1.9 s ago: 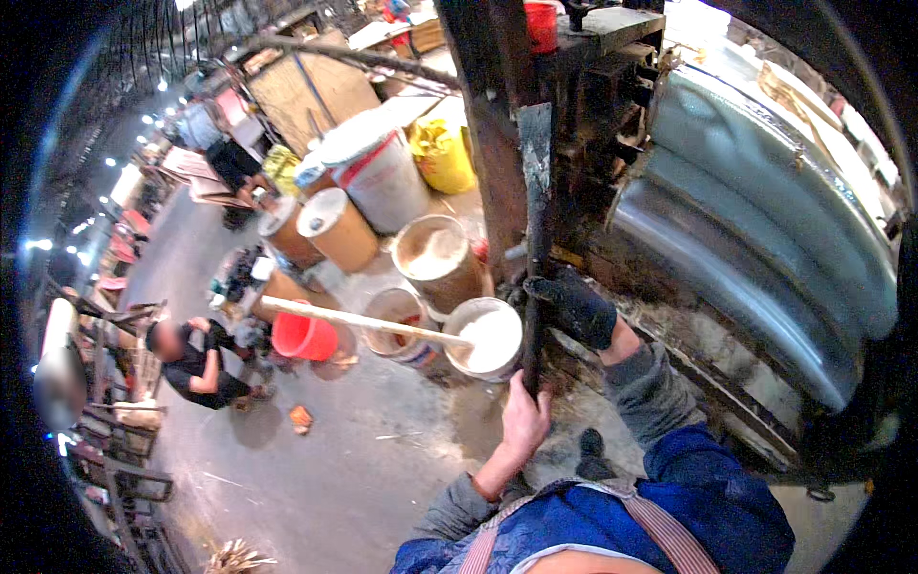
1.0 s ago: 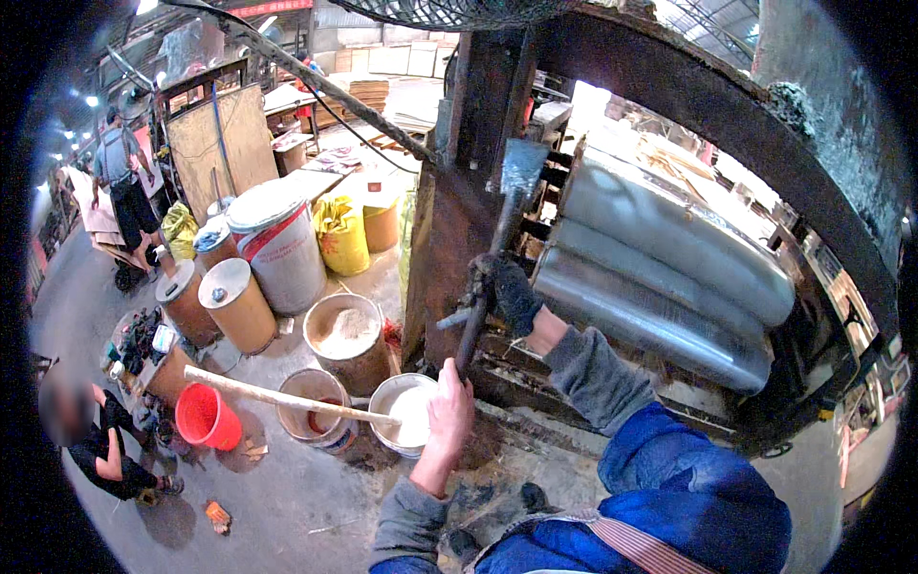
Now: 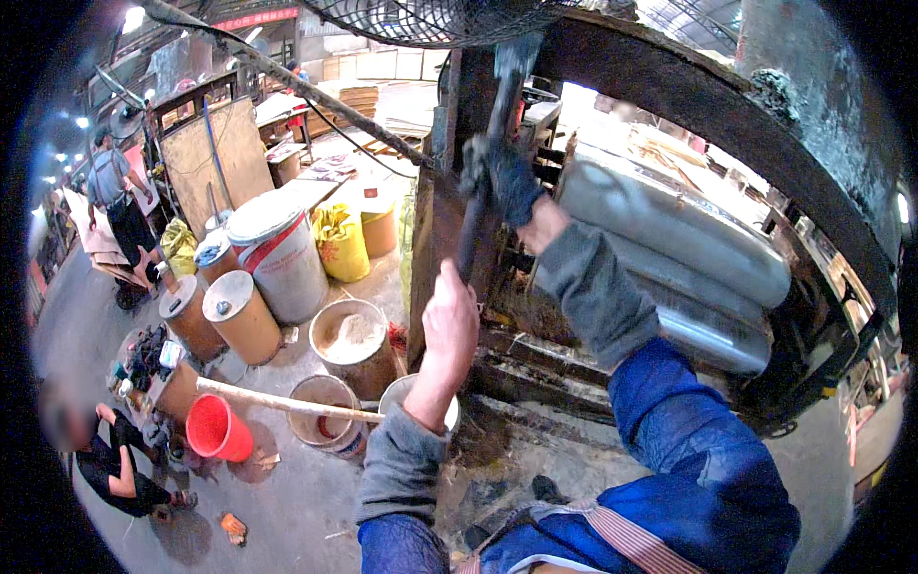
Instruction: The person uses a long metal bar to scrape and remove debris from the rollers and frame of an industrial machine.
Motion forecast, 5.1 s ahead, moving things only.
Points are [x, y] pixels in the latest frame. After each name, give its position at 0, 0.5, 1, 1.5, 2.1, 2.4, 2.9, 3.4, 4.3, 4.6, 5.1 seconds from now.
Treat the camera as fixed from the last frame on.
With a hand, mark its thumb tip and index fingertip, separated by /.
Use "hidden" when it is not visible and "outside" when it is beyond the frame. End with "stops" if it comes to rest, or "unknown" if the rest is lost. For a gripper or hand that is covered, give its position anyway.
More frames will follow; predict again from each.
long metal scraper bar: [489, 158] [448, 262] [432, 196] [497, 374] [513, 338] [517, 336] [508, 319] [524, 316] [506, 307] [507, 299] [487, 280]
left hand: [466, 294]/[451, 280] [445, 369]/[429, 353] [441, 309]/[426, 299] [509, 466]/[495, 458] [556, 406]/[543, 409] [561, 392]/[547, 396] [549, 395]/[534, 397] [568, 388]/[554, 388] [542, 363]/[545, 370] [542, 372]/[535, 368] [514, 363]/[503, 357]
right hand: [483, 152]/[470, 162] [433, 254]/[432, 265] [430, 185]/[428, 197] [488, 370]/[486, 377] [503, 327]/[505, 334] [497, 320]/[499, 328] [497, 313]/[501, 321] [513, 311]/[516, 321] [480, 289]/[484, 299] [486, 283]/[487, 291] [483, 271]/[484, 283]

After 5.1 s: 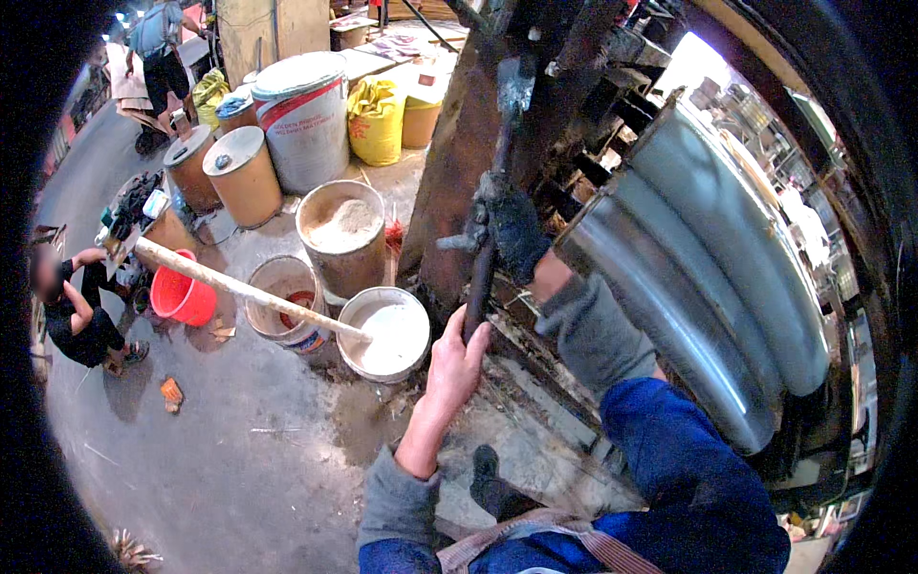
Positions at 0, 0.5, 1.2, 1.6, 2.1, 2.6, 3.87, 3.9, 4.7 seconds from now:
long metal scraper bar: [495, 201] [497, 183] [457, 171] [487, 234] [469, 241] [483, 295] [465, 338] [466, 337] [482, 334]
left hand: [492, 333]/[481, 316] [501, 303]/[485, 281] [452, 279]/[437, 259] [505, 333]/[502, 329] [510, 320]/[513, 334] [508, 371]/[509, 382] [481, 402]/[486, 404] [483, 402]/[487, 403] [501, 395]/[502, 397]
right hand: [493, 185]/[489, 203] [482, 165]/[482, 180] [450, 143]/[446, 164] [472, 211]/[474, 226] [460, 226]/[467, 241] [465, 271]/[465, 284] [456, 322]/[460, 333] [457, 323]/[460, 334] [470, 326]/[472, 333]

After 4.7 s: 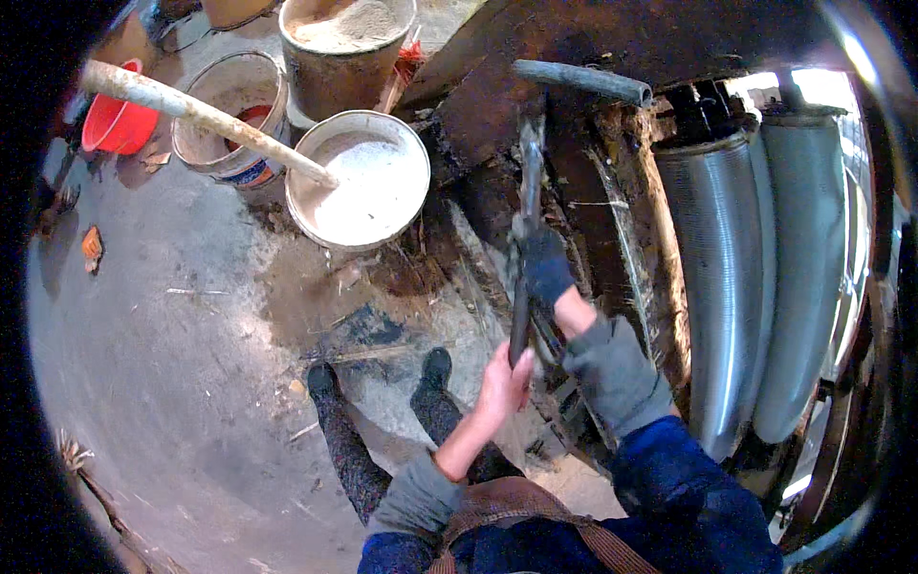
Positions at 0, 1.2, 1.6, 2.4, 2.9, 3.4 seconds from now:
long metal scraper bar: [526, 234] [467, 188] [459, 202] [457, 215] [478, 243] [511, 337]
left hand: [527, 340]/[522, 339] [486, 278]/[493, 296] [482, 290]/[487, 305] [476, 298]/[477, 310] [484, 317]/[479, 324] [494, 425]/[486, 424]
right hand: [513, 214]/[508, 225] [471, 192]/[468, 195] [464, 205]/[456, 209] [458, 209]/[451, 211] [462, 213]/[457, 224] [496, 338]/[499, 339]

